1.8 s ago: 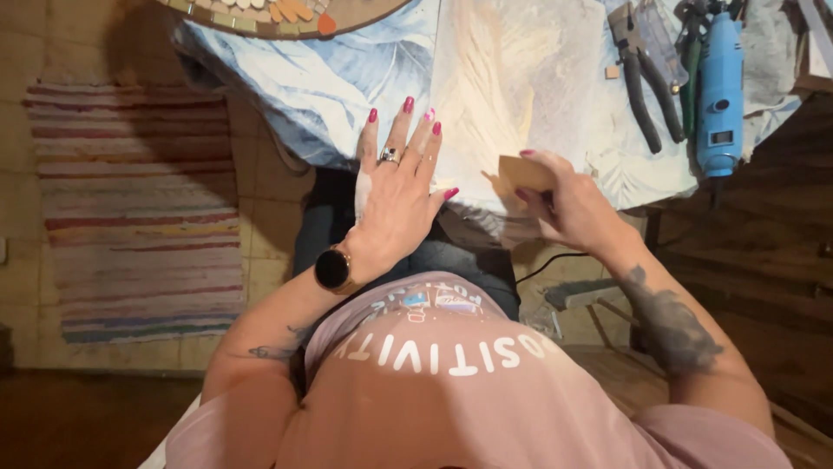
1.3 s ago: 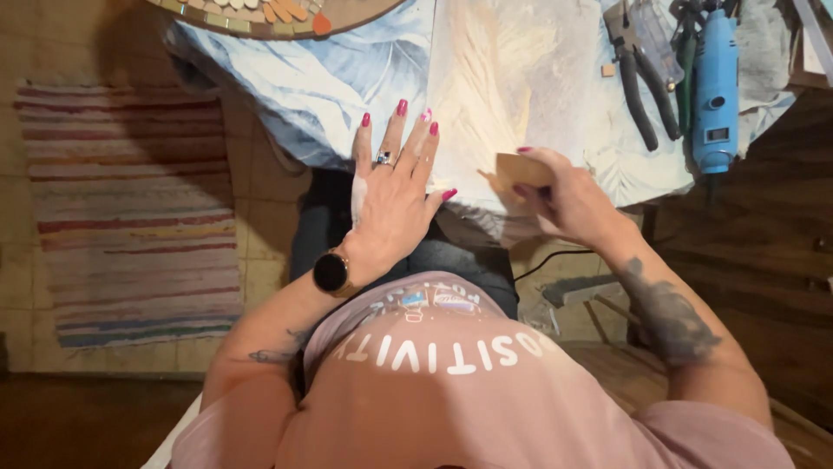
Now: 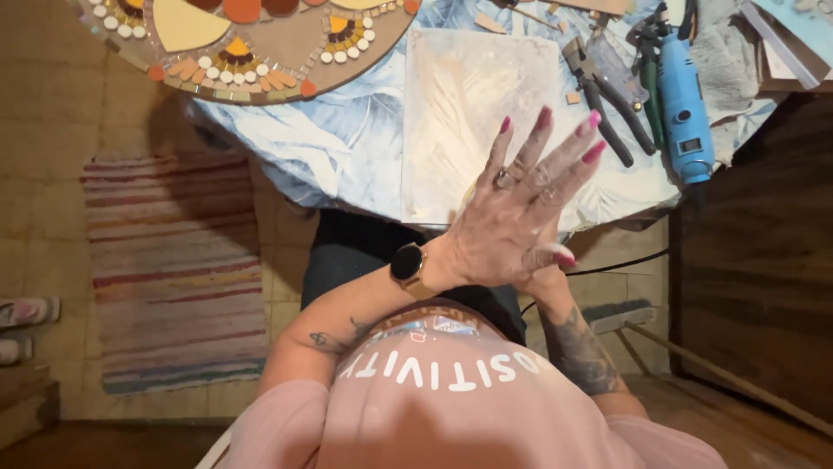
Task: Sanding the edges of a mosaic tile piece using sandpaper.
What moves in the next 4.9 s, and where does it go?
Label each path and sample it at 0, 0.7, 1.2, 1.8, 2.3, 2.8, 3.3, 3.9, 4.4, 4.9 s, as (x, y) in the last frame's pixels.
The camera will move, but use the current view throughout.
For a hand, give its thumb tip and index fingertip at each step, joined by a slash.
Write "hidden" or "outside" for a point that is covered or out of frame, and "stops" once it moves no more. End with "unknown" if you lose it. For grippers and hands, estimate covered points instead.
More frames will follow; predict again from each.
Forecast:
yellow shield-shaped tile piece: hidden (512, 212) (508, 209) (423, 142) (498, 213) (526, 204) (513, 208) (465, 144) (470, 169) (507, 177)
left hand: (575, 258)/(598, 158) (402, 150)/(465, 84) (398, 170)/(473, 101) (431, 223)/(424, 187) (435, 219)/(422, 171) (435, 218)/(423, 170) (431, 220)/(419, 172) (424, 225)/(413, 175) stops
right hand: (514, 243)/(536, 194) (519, 228)/(536, 185) (514, 225)/(532, 184) (431, 157)/(424, 125) (516, 221)/(499, 195) (532, 207)/(528, 163) (523, 222)/(515, 182) (467, 162)/(464, 117) (482, 189)/(473, 144) (506, 194)/(509, 154)

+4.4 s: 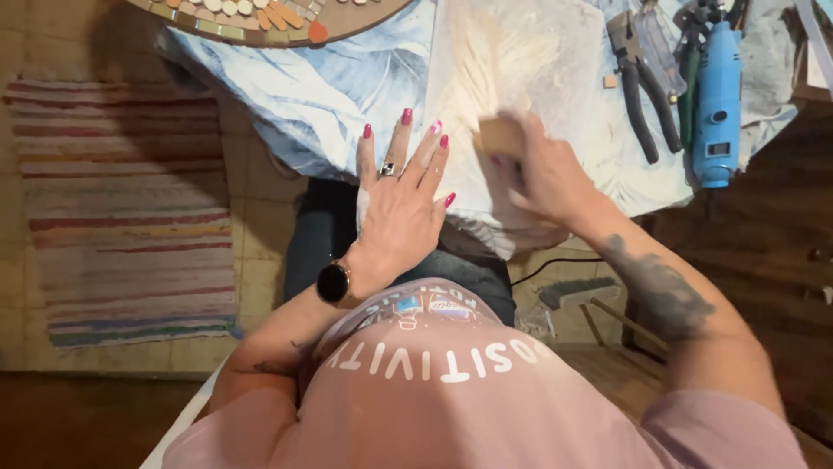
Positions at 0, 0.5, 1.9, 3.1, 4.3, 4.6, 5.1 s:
yellow shield-shaped tile piece: (500, 137) (542, 151) (470, 53) (563, 183) (514, 197) (530, 192) (534, 193)
left hand: (447, 202)/(443, 142) (444, 197)/(442, 137) (449, 203)/(442, 140) (565, 44)/outside (426, 135)/(531, 120) (428, 141)/(543, 112) (469, 187)/(459, 123)
right hand: (509, 161)/(508, 108) (537, 170)/(548, 124) (464, 81)/(487, 19) (544, 202)/(598, 144) (547, 177)/(537, 149) (556, 171)/(548, 142) (560, 171)/(549, 139)

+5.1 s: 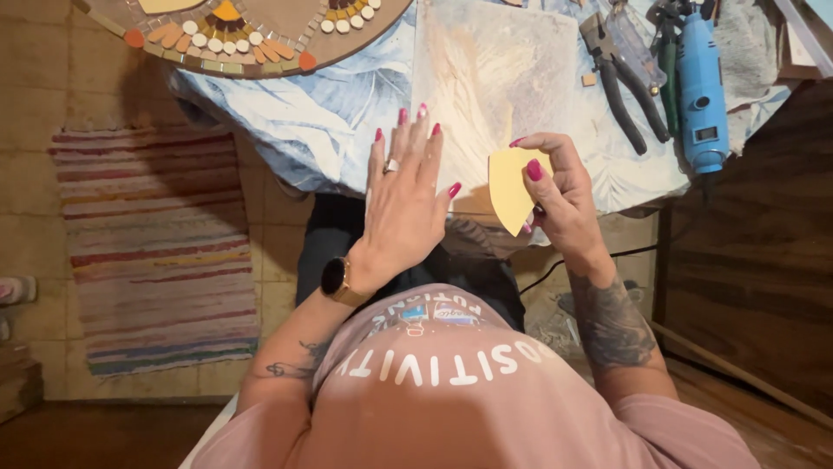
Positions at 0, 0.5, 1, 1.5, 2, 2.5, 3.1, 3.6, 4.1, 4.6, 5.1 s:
yellow shield-shaped tile piece: (513, 186) (529, 177) (452, 67) (523, 182) (465, 8) (489, 136) (506, 96) (511, 134) (443, 47) (523, 170) (475, 111)
right hand: (534, 164)/(523, 136) (528, 201)/(533, 154) (458, 88)/(463, 31) (522, 196)/(527, 148) (462, 40)/outside (479, 152)/(493, 109) (498, 107)/(512, 47) (505, 150)/(518, 96) (449, 74)/(449, 19) (520, 185)/(518, 143) (472, 128)/(473, 89)

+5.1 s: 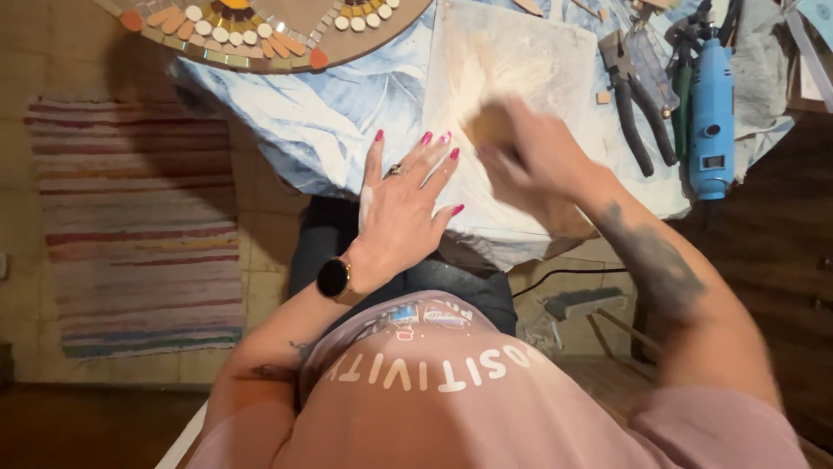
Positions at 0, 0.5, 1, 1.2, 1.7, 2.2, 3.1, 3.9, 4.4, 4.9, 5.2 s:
yellow shield-shaped tile piece: (488, 128) (585, 201) (579, 198) (571, 204) (473, 205) (452, 232) (457, 214) (450, 206) (451, 210) (448, 216) (451, 222)
left hand: (455, 209)/(458, 154) (456, 207)/(460, 152) (456, 207)/(461, 152) (471, 201)/(469, 142) (414, 149)/(503, 156) (440, 214)/(469, 187) (376, 167)/(487, 159) (350, 167)/(475, 143) (431, 189)/(467, 141) (358, 177)/(471, 147) (350, 189)/(469, 151)
right hand: (483, 145)/(488, 105) (582, 211)/(582, 157) (578, 200)/(581, 149) (583, 197)/(578, 156) (476, 159)/(505, 78) (471, 189)/(489, 99) (556, 208)/(542, 190) (515, 226)/(512, 211) (503, 247)/(522, 195) (453, 295)/(451, 243) (444, 297)/(443, 254)

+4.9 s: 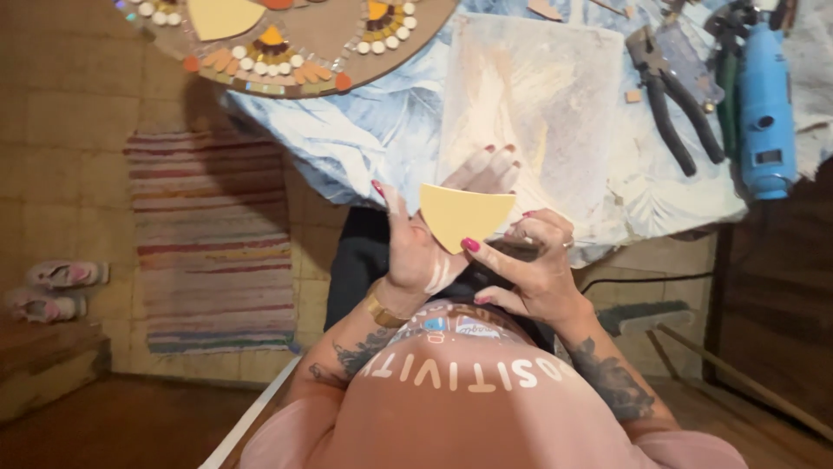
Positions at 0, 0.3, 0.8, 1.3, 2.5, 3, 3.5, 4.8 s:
yellow shield-shaped tile piece: (463, 216) (463, 221) (467, 221) (657, 229) (646, 259) (626, 238) (619, 246) (618, 250)
dusty sandpaper sheet: (532, 125) (532, 125) (532, 125) (532, 125) (536, 148) (536, 148) (532, 158) (532, 158)
left hand: (377, 181)/(486, 149) (368, 192)/(480, 153) (450, 205)/(490, 155) (570, 276)/(584, 190) (550, 283)/(580, 234) (577, 251)/(599, 220) (575, 234)/(596, 220) (574, 235)/(598, 224)
right hand: (471, 293)/(470, 243) (463, 296)/(462, 254) (493, 265)/(500, 252) (660, 245)/(673, 217) (649, 263)/(677, 240) (612, 243)/(638, 219) (610, 259)/(634, 235) (610, 267)/(628, 240)

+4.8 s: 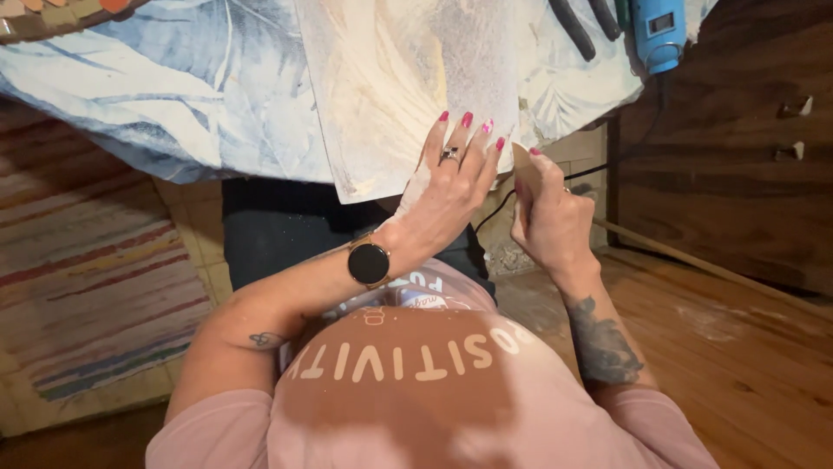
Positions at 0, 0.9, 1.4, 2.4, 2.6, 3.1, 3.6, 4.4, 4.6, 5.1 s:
yellow shield-shaped tile piece: (525, 167) (522, 170) (524, 166) (524, 150) (523, 146) (526, 130) (527, 121) (521, 133) (518, 140) (520, 146)
right hand: (520, 187)/(533, 153) (520, 192)/(533, 158) (521, 188)/(535, 155) (515, 166)/(539, 132) (517, 163)/(541, 131) (519, 140)/(548, 108) (521, 129)/(550, 96) (515, 145)/(539, 109) (513, 150)/(536, 116) (514, 164)/(537, 130)

